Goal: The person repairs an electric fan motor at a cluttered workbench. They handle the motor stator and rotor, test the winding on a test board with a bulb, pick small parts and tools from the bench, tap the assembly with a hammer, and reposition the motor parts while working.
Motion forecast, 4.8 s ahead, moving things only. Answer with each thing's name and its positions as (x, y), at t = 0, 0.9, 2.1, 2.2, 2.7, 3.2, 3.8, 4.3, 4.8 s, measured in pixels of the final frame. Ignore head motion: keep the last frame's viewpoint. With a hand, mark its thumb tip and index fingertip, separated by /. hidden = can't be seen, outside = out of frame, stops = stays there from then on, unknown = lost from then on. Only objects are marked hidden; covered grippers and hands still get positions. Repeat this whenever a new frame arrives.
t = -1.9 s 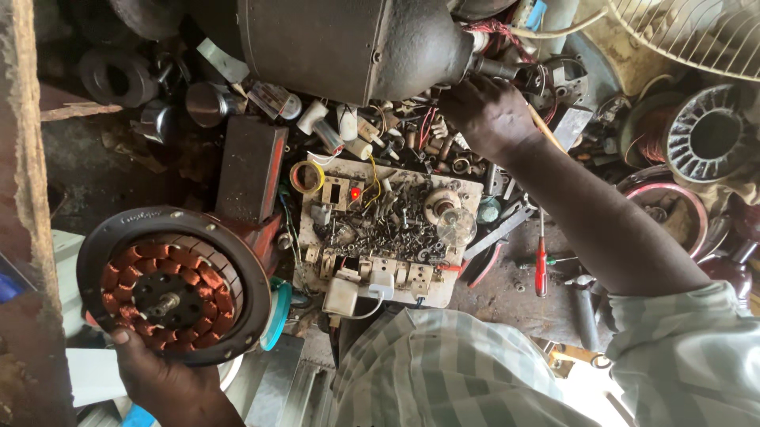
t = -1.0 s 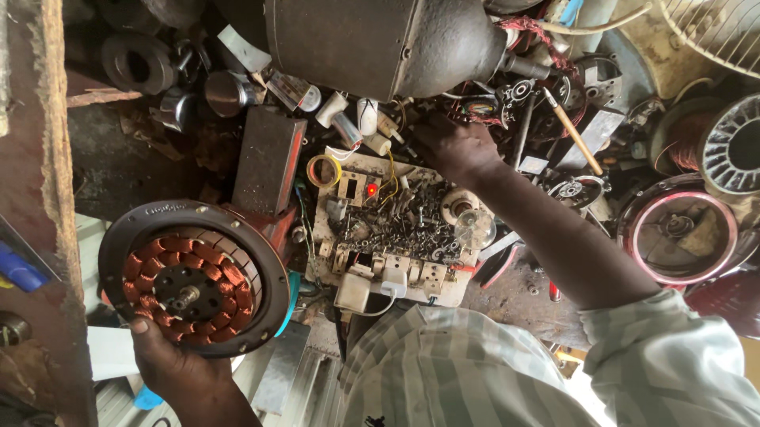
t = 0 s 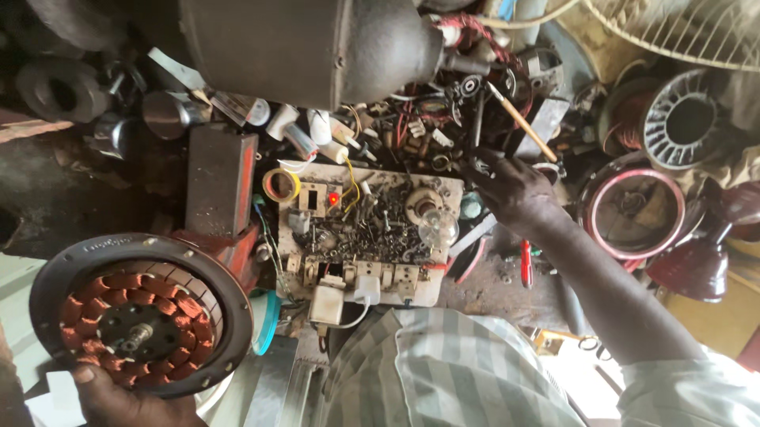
fan motor stator with copper windings in round housing: (140, 316) (173, 317) (166, 315) (166, 315) (161, 312) (169, 310) (152, 312) stops
grey metal rod: (477, 121) (497, 163) hidden hidden hidden hidden hidden hidden hidden
left hand: (83, 378)/(96, 305) (124, 374)/(123, 288) (109, 376)/(117, 327) (128, 370)/(113, 330) (162, 341)/(119, 320) (197, 323)/(125, 322) (95, 371)/(97, 318) (93, 371)/(92, 321) (85, 372)/(93, 322)
right hand: (478, 195)/(464, 169) (512, 222)/(509, 205) (470, 165)/(451, 136) (484, 154)/(465, 129) (510, 128)/(504, 125) (469, 182)/(435, 161) (417, 138)/(422, 102) (402, 143)/(408, 100) unknown

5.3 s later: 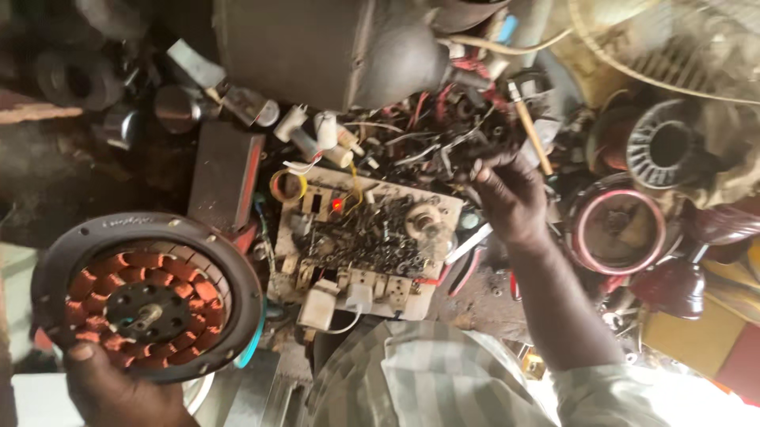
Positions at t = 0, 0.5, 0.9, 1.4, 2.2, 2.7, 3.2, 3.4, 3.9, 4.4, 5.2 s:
grey cylindrical capacitor: (305, 145) (305, 145) (305, 145) (305, 145) (305, 145) (305, 145) (301, 141) (299, 154) (323, 252) (328, 249) (328, 249)
white capacitor with yellow wires: (338, 155) (338, 155) (338, 155) (338, 155) (338, 155) (338, 155) (338, 155) (338, 155) (338, 155) (338, 155) (374, 131)
left hand: (128, 327)/(97, 303) (100, 352)/(101, 315) (92, 355)/(94, 309) (85, 352)/(91, 301) (97, 343)/(95, 300) (84, 354)/(87, 303) (72, 358)/(79, 312) (66, 358)/(76, 312) (72, 350)/(82, 304) (77, 341)/(91, 301) (64, 343)/(91, 303)
right hand: (480, 169)/(482, 161) (487, 182)/(497, 156) (482, 184)/(490, 171) (488, 169)/(490, 160) (481, 178)/(490, 164) (360, 180)/(372, 155) (294, 168)/(299, 161) (297, 172)/(316, 180) (339, 271)/(321, 245) (329, 167)/(333, 139) (364, 145)/(360, 117)

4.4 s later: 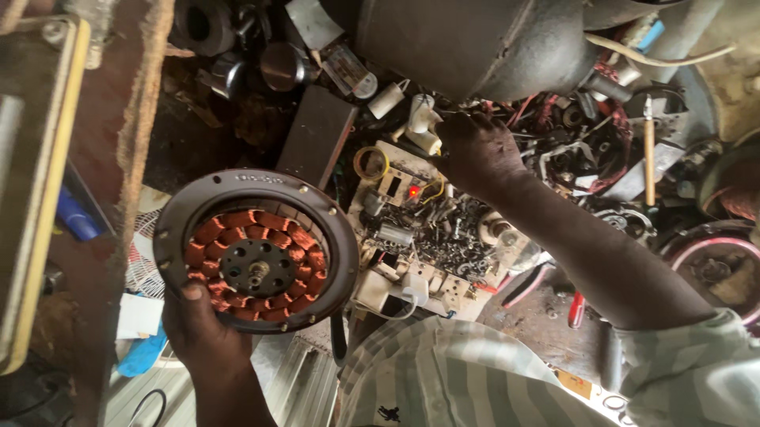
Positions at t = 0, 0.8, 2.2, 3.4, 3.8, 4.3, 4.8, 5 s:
fan motor stator with copper windings in round housing: (255, 251) (249, 252) (247, 260) (305, 309) (297, 297) (290, 291) (299, 295) (302, 297)
white capacitor with yellow wires: (425, 141) (470, 124) (542, 135) stops
left hand: (188, 283)/(196, 244) (173, 281)/(193, 246) (187, 293)/(198, 262) (256, 376)/(244, 298) (246, 368)/(231, 285) (237, 357)/(229, 278) (249, 363)/(239, 282) (252, 365)/(241, 284)
right hand: (429, 154)/(439, 126) (470, 138)/(474, 108) (551, 267)/(561, 243) (595, 380)/(608, 367) (590, 376)/(587, 357) (560, 366)/(564, 353) (567, 368)/(575, 358) (563, 364)/(567, 357)

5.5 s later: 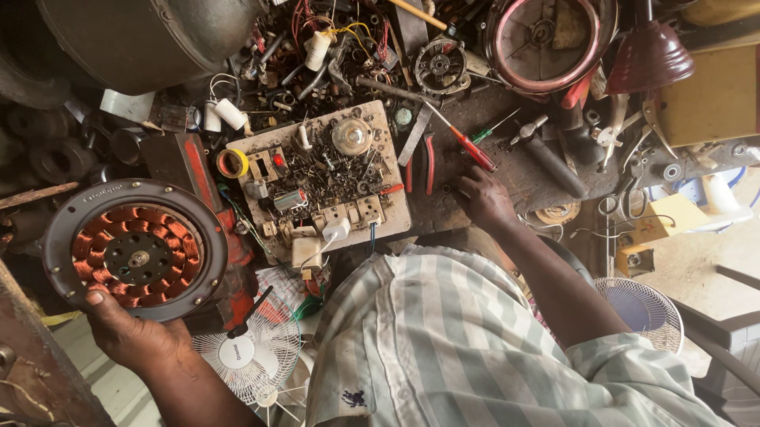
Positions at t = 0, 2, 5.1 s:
fan motor stator with copper windings in round housing: (135, 250) (222, 309) (178, 261)
red-handled screwdriver: (471, 148) (485, 176) (477, 149)
left hand: (88, 297)/(89, 265) (205, 338)/(205, 301) (132, 303)/(98, 296)
right hand: (449, 191)/(448, 179) (490, 210)/(481, 204) (482, 232)/(480, 219)

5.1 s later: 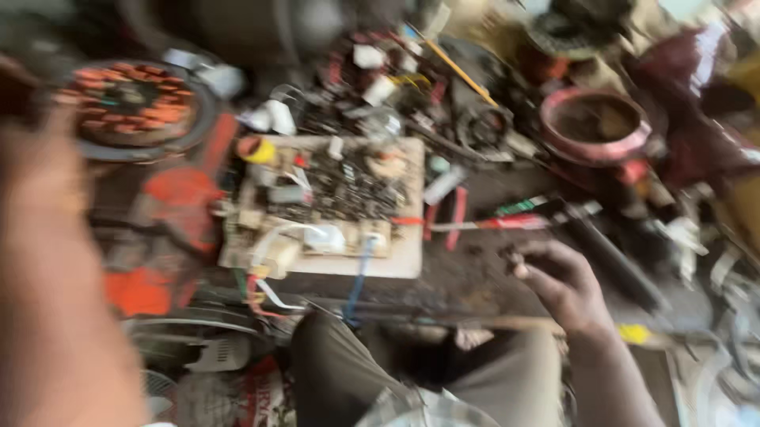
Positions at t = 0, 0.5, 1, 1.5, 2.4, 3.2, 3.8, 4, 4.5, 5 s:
fan motor stator with copper windings in round housing: (133, 109) (130, 79) (485, 306) (483, 284) (452, 274) (453, 275) (449, 276) (455, 275) (460, 283) (457, 289)
small dark metal spring: (513, 256) (584, 281) (587, 330) (628, 335) hidden hidden (586, 276) (584, 271) (458, 283) (459, 286)
left hand: (40, 72)/(14, 75) (19, 117)/(75, 78) (408, 305)/(417, 271) (436, 285)/(431, 266) (417, 270)/(416, 253) (413, 274)/(412, 257) (407, 291)/(399, 268) (407, 290)/(398, 270) (413, 290)/(401, 289) (419, 290)/(403, 287)
right hand: (518, 273)/(516, 255) (587, 292)/(593, 270) (599, 343)/(598, 322) (632, 342)/(629, 335) (563, 270)/(559, 256) (521, 266)/(506, 239) (592, 290)/(600, 271) (589, 284)/(594, 265) (473, 287)/(455, 267) (477, 294)/(458, 274)

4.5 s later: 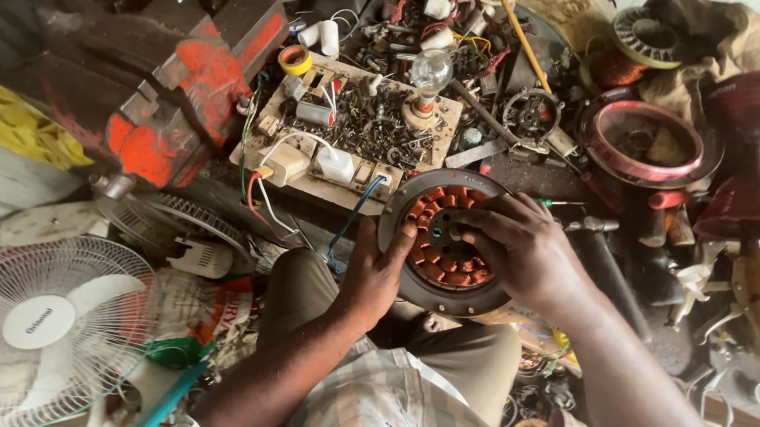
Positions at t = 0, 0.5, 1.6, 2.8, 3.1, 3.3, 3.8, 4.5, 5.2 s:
small dark metal spring: (457, 231) (457, 237) (463, 243) (467, 250) hidden hidden hidden hidden hidden
left hand: (409, 232)/(397, 231) (415, 232)/(400, 229) (422, 234)/(407, 225) (432, 237)/(410, 223) (424, 231)/(406, 224) (422, 232)/(405, 221) (421, 232)/(404, 221) (436, 230)/(414, 219) (431, 232)/(409, 223)
right hand: (471, 241)/(460, 214) (472, 251)/(460, 225) (474, 250)/(464, 230) (470, 264)/(467, 241) (499, 259)/(478, 230) (482, 253)/(452, 237) (473, 259)/(447, 241) (477, 252)/(467, 234) (488, 254)/(470, 239)

